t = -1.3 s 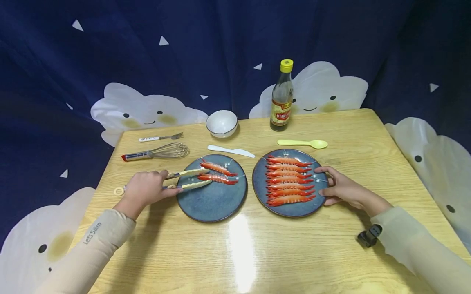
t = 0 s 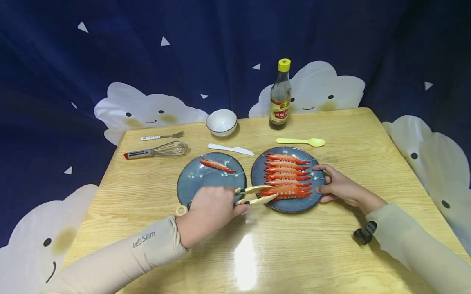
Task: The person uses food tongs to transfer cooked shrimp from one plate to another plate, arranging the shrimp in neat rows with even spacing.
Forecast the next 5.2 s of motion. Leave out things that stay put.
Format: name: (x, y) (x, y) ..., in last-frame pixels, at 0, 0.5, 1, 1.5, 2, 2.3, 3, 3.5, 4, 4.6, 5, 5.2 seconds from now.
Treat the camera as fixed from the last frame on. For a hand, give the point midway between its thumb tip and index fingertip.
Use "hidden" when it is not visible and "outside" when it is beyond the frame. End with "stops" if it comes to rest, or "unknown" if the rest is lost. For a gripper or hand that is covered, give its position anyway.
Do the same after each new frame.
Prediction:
cream-tipped food tongs: (243, 197) (245, 200) (250, 197) (255, 196) (255, 188) (256, 192) (262, 193) (263, 192) (231, 168) (180, 168) (185, 171) (202, 176)
red-orange cooked shrimp: (284, 193) (289, 200) (290, 199) (293, 200) (288, 199) stops
red-orange cooked shrimp: (217, 166) (217, 166) (217, 166) (217, 166) (217, 166) (217, 166) (217, 166) (217, 166) (217, 166) (217, 166) (222, 165) (245, 167)
left hand: (240, 207) (244, 210) (246, 206) (250, 204) (248, 197) (251, 199) (257, 200) (257, 198) (226, 177) (177, 173) (181, 178) (200, 187)

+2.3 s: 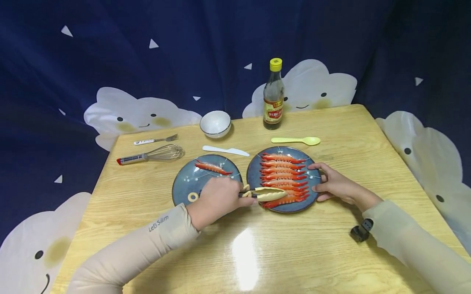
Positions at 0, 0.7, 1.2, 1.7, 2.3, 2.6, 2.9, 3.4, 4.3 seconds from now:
cream-tipped food tongs: (252, 194) (258, 194) (259, 193) (226, 171) (175, 172) (179, 175) (196, 180) (246, 209) (247, 205)
red-orange cooked shrimp: (212, 168) (212, 168) (212, 168) (212, 168) (212, 168) (216, 169) (238, 170) (292, 209) (286, 204)
left hand: (247, 202) (253, 201) (253, 200) (221, 180) (171, 177) (175, 183) (195, 191) (240, 218) (244, 214)

